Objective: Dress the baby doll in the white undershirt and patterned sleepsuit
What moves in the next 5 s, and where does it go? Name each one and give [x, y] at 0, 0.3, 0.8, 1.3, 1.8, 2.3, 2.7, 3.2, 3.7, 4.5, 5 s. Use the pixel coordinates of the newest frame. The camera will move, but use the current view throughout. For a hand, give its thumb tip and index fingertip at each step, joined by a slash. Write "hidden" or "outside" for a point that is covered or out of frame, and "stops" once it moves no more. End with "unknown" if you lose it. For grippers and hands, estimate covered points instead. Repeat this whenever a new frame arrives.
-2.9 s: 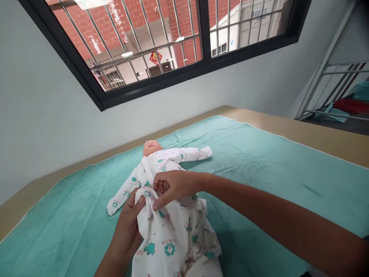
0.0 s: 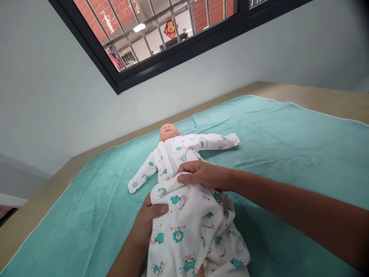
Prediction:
white patterned baby pants: [193, 227] [193, 228] [196, 226] [197, 230] [196, 227] [202, 224] [201, 223] [199, 224] [200, 225] [202, 223] [203, 226]
left hand: [170, 205]/[174, 188] [172, 206]/[176, 185] [176, 201]/[178, 181] [187, 201]/[187, 186] [171, 185]/[176, 175] [179, 197]/[183, 182] [175, 193]/[181, 182] [183, 202]/[183, 183] [168, 187]/[177, 177] [181, 205]/[184, 184] [169, 192]/[178, 177]
right hand: [177, 179]/[181, 183] [176, 184]/[181, 186] [184, 190]/[179, 186] [179, 194]/[174, 187] [187, 192]/[176, 184] [192, 209]/[183, 197] [190, 194]/[180, 189] [188, 182]/[178, 184] [187, 202]/[177, 196] [177, 186]/[170, 184] [186, 219]/[174, 198]

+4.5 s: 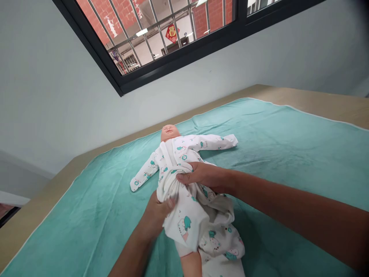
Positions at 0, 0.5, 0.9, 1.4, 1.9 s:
white patterned baby pants: [201, 215] [202, 219] [202, 217] [209, 226] [209, 235]
left hand: [181, 198]/[184, 181] [171, 187]/[178, 175] [176, 199]/[181, 177] [196, 200]/[188, 181] [180, 219]/[177, 208]
right hand: [178, 181]/[171, 181] [186, 212]/[175, 193] [183, 192]/[172, 185] [167, 193]/[166, 189] [186, 232]/[176, 219]

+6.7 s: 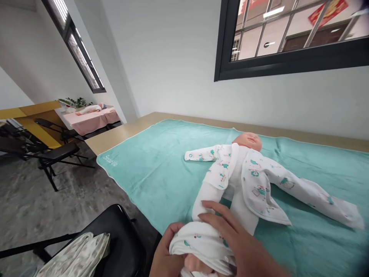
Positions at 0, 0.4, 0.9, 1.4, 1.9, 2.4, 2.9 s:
white patterned baby pants: [203, 245] [208, 235] [218, 238] [221, 235] [225, 233] stops
right hand: [203, 257]/[200, 220] [226, 259]/[209, 226] [236, 214]/[236, 225] [248, 214]/[237, 207] [293, 196]/[287, 196] [296, 194]/[290, 196] [359, 213]/[348, 207]

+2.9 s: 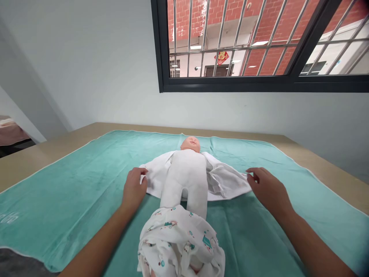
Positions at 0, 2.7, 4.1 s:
white patterned baby pants: [180, 240] [192, 194] [188, 196]
white patterned long-sleeved baby top: [193, 173] [203, 162] [203, 162]
left hand: [144, 178]/[147, 173] [174, 182]/[174, 181] [174, 160]/[174, 165]
right hand: [248, 178]/[245, 176] [212, 204]/[215, 199] [207, 165]/[210, 172]

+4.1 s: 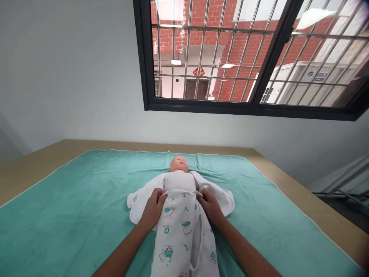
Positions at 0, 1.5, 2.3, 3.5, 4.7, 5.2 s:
white patterned baby pants: [183, 235] [183, 219] [180, 216] [182, 197] [184, 214] [186, 217]
left hand: [166, 193]/[165, 198] [173, 183]/[174, 185] [166, 185]/[168, 182] [166, 209]/[172, 203] [168, 189]/[168, 191] [174, 191]/[177, 187]
right hand: [197, 194]/[201, 200] [188, 180]/[186, 183] [190, 182]/[191, 183] unknown

